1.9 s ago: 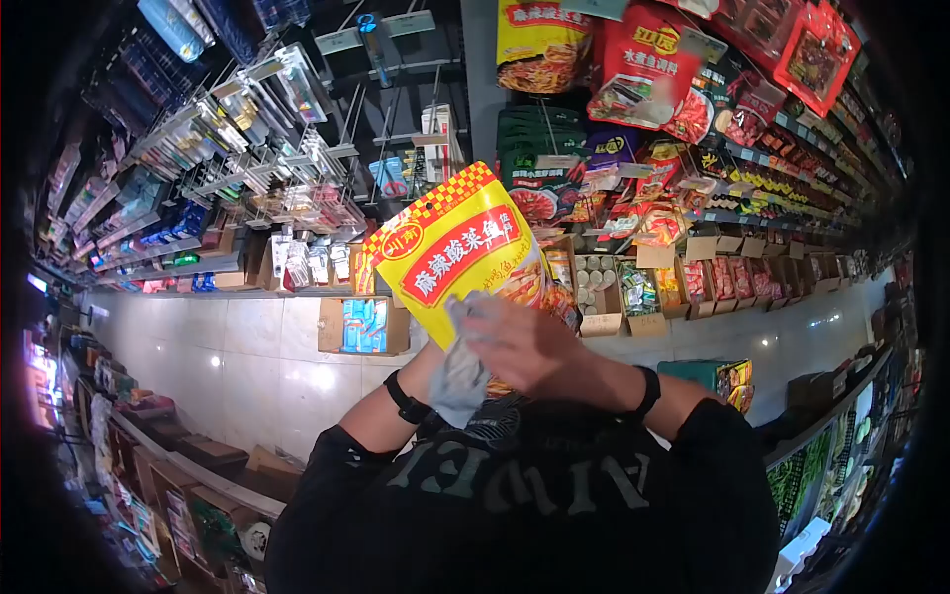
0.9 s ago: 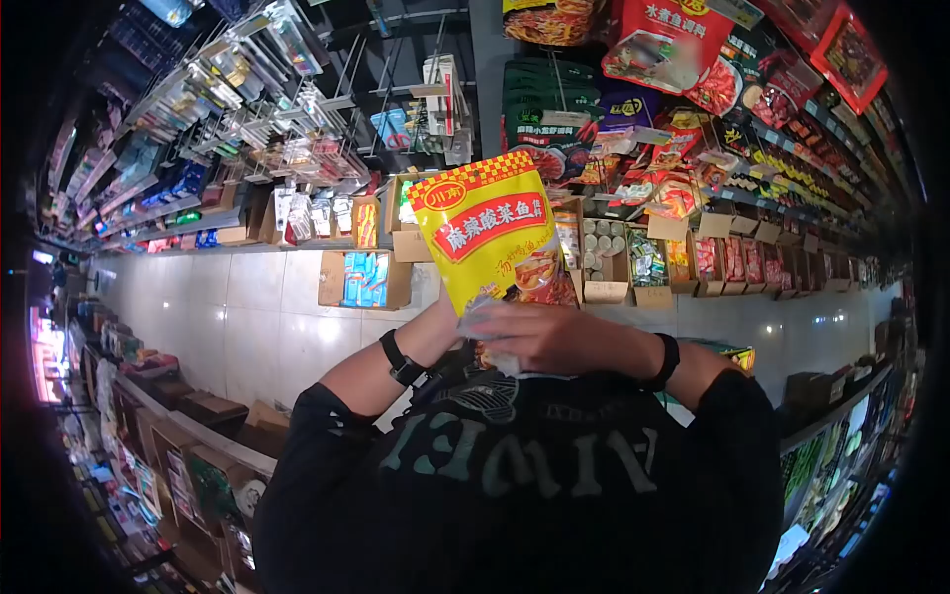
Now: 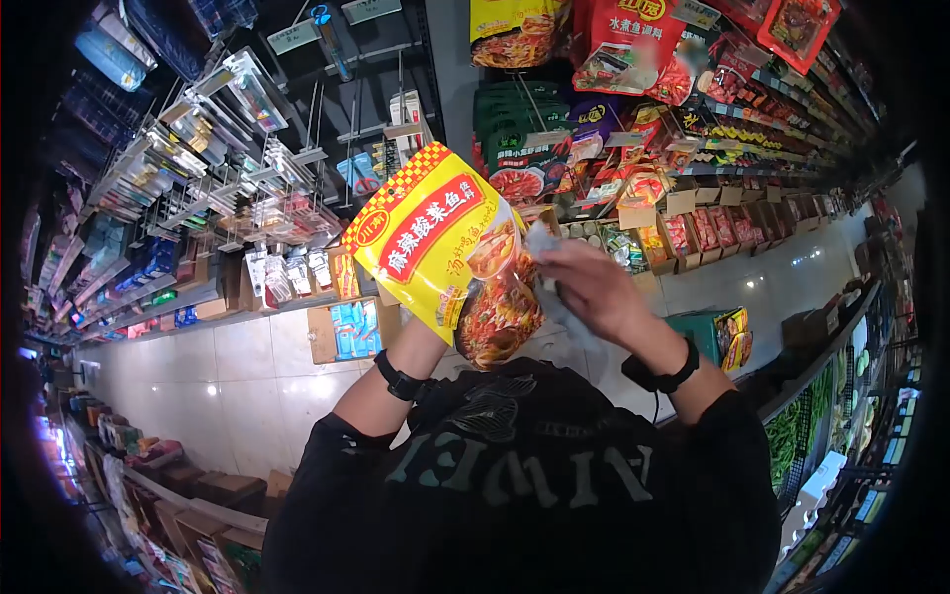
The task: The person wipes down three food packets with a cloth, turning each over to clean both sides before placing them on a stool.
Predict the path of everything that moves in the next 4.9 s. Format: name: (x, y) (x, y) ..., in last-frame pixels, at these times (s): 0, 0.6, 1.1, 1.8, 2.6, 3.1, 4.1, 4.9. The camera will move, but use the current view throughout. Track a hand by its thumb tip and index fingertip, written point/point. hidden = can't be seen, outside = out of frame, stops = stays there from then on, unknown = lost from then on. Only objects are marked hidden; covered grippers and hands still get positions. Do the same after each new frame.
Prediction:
yellow seasoning packet: (450, 255) (484, 234) (521, 205) (565, 188) (533, 204) (506, 190) (624, 199) (590, 289)
gray cloth: (552, 279) (595, 279) (622, 260) (653, 231) (647, 215) (585, 302) hidden (672, 264)
left hand: (442, 232)/(483, 220) (458, 213)/(497, 198) (512, 189)/(541, 174) (505, 210)/(556, 161) (560, 245)/(536, 211) (518, 224)/(515, 194) (604, 246)/(592, 202) (519, 241)/(570, 229)
right hand: (562, 295)/(549, 280) (600, 275)/(603, 260) (635, 249)/(626, 228) (653, 222)/(650, 193) (643, 209)/(678, 189) (592, 297)/(601, 263) (648, 212)/(624, 202) (679, 245)/(655, 235)

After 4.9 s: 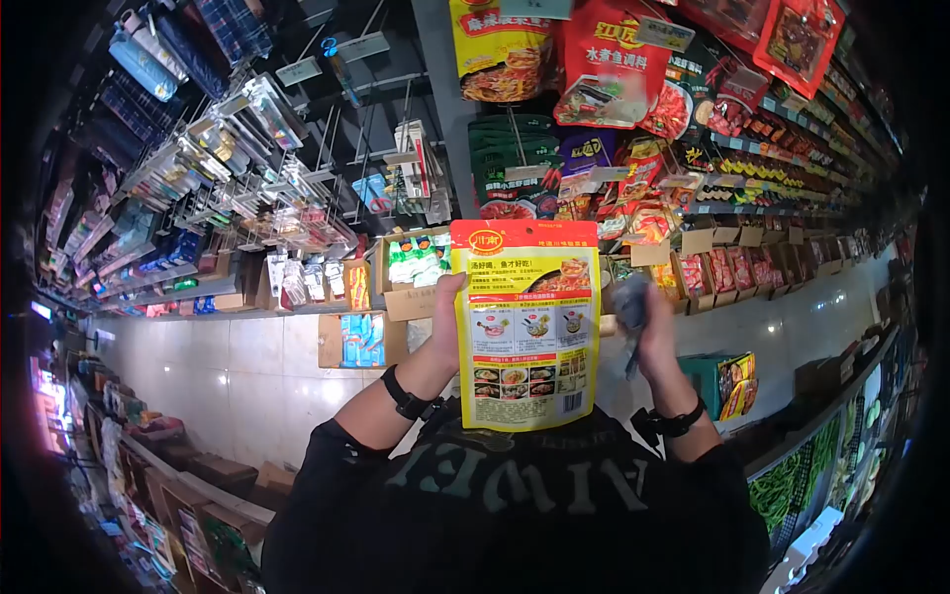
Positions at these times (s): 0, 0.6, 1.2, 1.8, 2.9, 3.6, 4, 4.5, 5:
yellow seasoning packet: (527, 324) (488, 339) (406, 348) (393, 355) (539, 353) (581, 341) (478, 346) (368, 356) (398, 354)
gray cloth: (629, 306) (468, 290) (423, 279) (421, 290) (623, 269) (606, 341) (443, 353) (323, 350) (392, 334)
left hand: (458, 272)/(514, 263) (422, 273)/(487, 264) (331, 286)/(395, 279) (349, 296)/(401, 298) (525, 293)/(573, 302) (559, 286)/(606, 288) (422, 300)/(479, 291) (327, 323)/(363, 317) (361, 313)/(404, 314)
right hand: (637, 286)/(616, 274) (499, 303)/(461, 257) (452, 302)/(418, 253) (439, 323)/(420, 271) (616, 319)/(617, 273) (537, 398)/(511, 380) (462, 378)/(434, 361) (344, 378)/(324, 365) (409, 365)/(389, 350)

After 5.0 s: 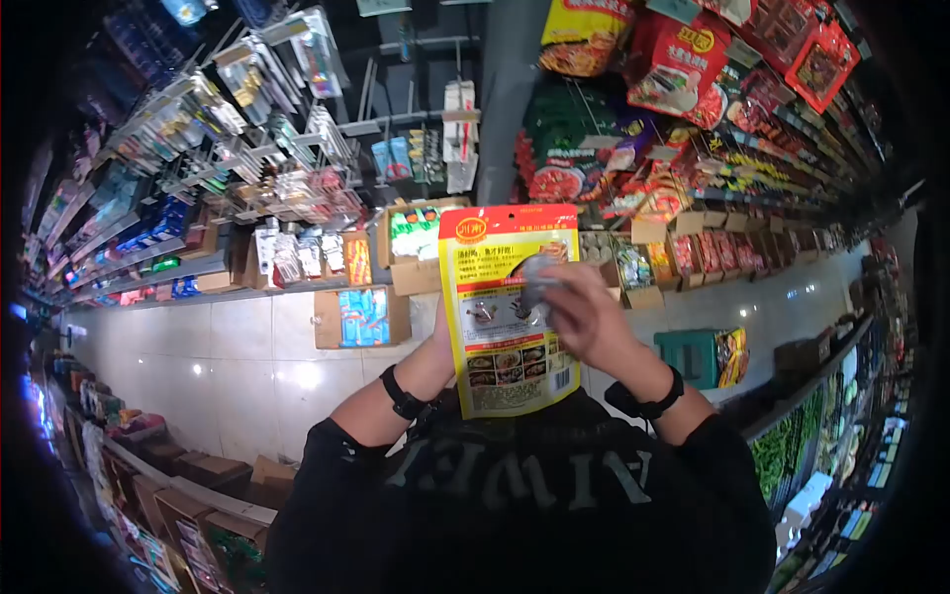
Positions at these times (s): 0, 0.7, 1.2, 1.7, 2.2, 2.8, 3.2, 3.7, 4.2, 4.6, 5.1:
yellow seasoning packet: (511, 312) (622, 286) (669, 248) (602, 248) (473, 239) (445, 230) (498, 213) (611, 243) (621, 224) (582, 220) (662, 235)
gray cloth: (536, 285) (677, 298) (715, 268) (649, 267) (513, 270) (520, 247) (580, 227) (623, 262) (673, 246) (665, 257) hidden
left hand: (465, 269)/(514, 269) (577, 255)/(625, 264) (639, 230)/(669, 232) (574, 243)/(599, 236) (427, 242)/(483, 223) (397, 231)/(453, 206) (458, 211)/(516, 187) (582, 221)/(621, 218) (615, 209)/(652, 213) (576, 199)/(622, 201) (633, 226)/(664, 235)
right hand: (552, 317)/(538, 301) (634, 339)/(625, 326) (697, 303)/(692, 284) (612, 324)/(599, 310) (501, 334)/(481, 327) (541, 278)/(525, 256) (585, 280)/(590, 254) (627, 298)/(617, 263) (668, 302)/(657, 276) (681, 295)/(674, 263) (644, 321)/(677, 267)

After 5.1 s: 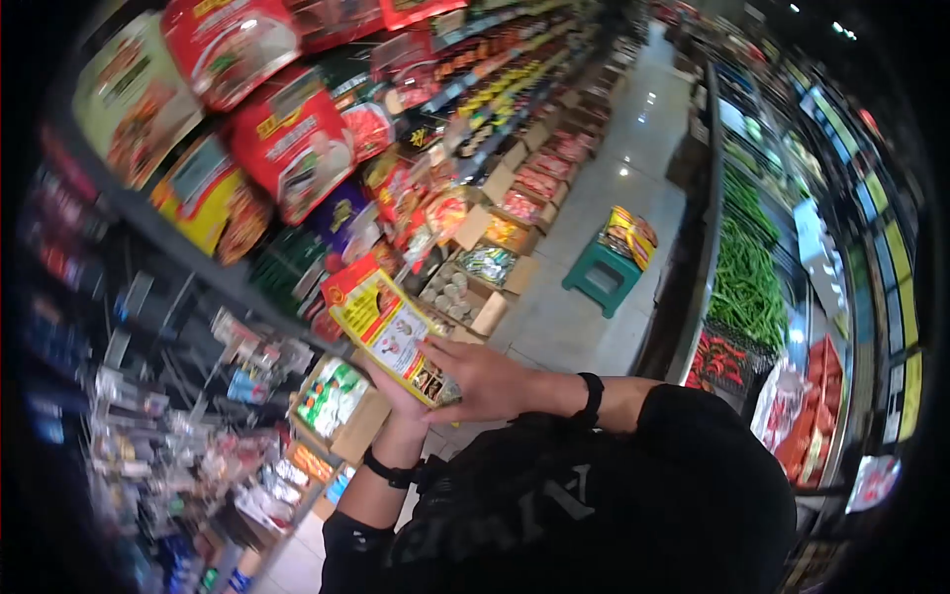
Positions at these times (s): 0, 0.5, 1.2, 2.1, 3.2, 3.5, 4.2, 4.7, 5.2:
yellow seasoning packet: (393, 330) (589, 255) (636, 230) (651, 222) (639, 241) (639, 243) stops
left hand: (371, 344)/(406, 314) (557, 248)/(547, 244) (613, 218)/(606, 218) (556, 204)/(557, 213) (583, 206)/(581, 216) (576, 209)/(574, 218) (572, 216)/(570, 225) (569, 238)/(569, 248) (536, 273)/(531, 286)
right hand: (436, 419)/(427, 343) (623, 272)/(605, 274) (655, 231)/(644, 234) (658, 222)/(654, 224) (650, 239)/(654, 250) (652, 238)/(655, 251) (663, 253)/(657, 266) (647, 245)/(646, 256) (651, 246)/(653, 262)

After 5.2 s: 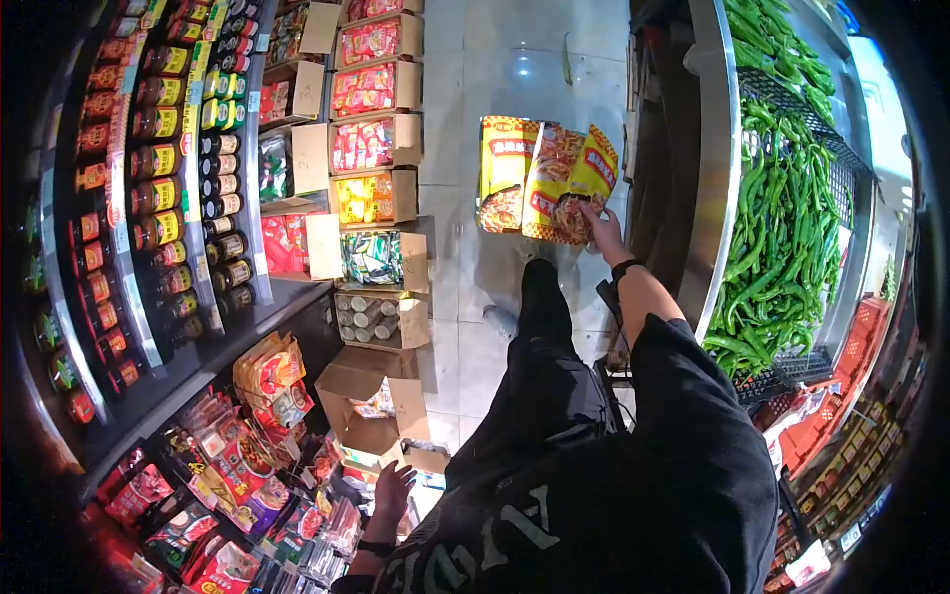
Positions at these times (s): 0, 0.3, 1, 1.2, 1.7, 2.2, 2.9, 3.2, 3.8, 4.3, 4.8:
yellow seasoning packet: (573, 187) (589, 185) (592, 204) (586, 231) (711, 440) (687, 479) (666, 447) (663, 437) (644, 479) stops
gray cloth: hidden hidden (614, 252) (612, 292) (660, 499) (634, 520) (621, 483) (625, 480) (567, 522) (425, 587) outside
left hand: (390, 466)/(398, 459) (389, 447)/(398, 441) (372, 391)/(377, 383) (355, 363)/(363, 365) (361, 311)/(368, 308) (386, 298)/(389, 291) (439, 355)/(439, 343) (420, 394)/(421, 383) (390, 480)/(400, 472) outside/(362, 589) outside
right hand: (582, 205)/(599, 207) (580, 205)/(592, 199) (600, 224)/(596, 208) (605, 259)/(592, 249) (685, 482)/(698, 451) (659, 509)/(676, 485) (641, 470)/(647, 454) (648, 461)/(640, 457) (568, 520)/(571, 510) (383, 583)/(382, 574) outside

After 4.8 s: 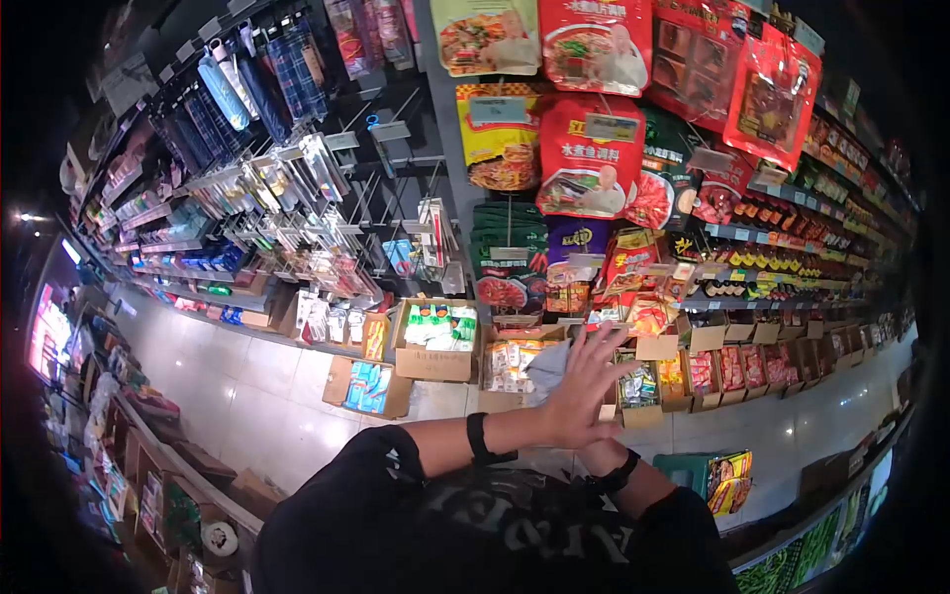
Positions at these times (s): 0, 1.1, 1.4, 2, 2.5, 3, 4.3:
yellow seasoning packet: (499, 138) (499, 138) (491, 146) (488, 181) (500, 194) (494, 324) (469, 452)
gray cloth: (551, 370) (519, 381) (523, 364) (556, 323) hidden hidden (512, 426)
left hand: (629, 428)/(638, 360) (493, 167)/(492, 155) (475, 173)/(480, 165) (463, 209)/(473, 194) (471, 231)/(477, 212) (467, 282)/(521, 294) (495, 427)/(533, 445)
right hand: (564, 378)/(544, 367) (520, 368)/(523, 368) (526, 351)/(532, 348) (565, 308)/(560, 306) (521, 259)/(520, 243) (542, 377)/(531, 354) (460, 456)/(447, 418)

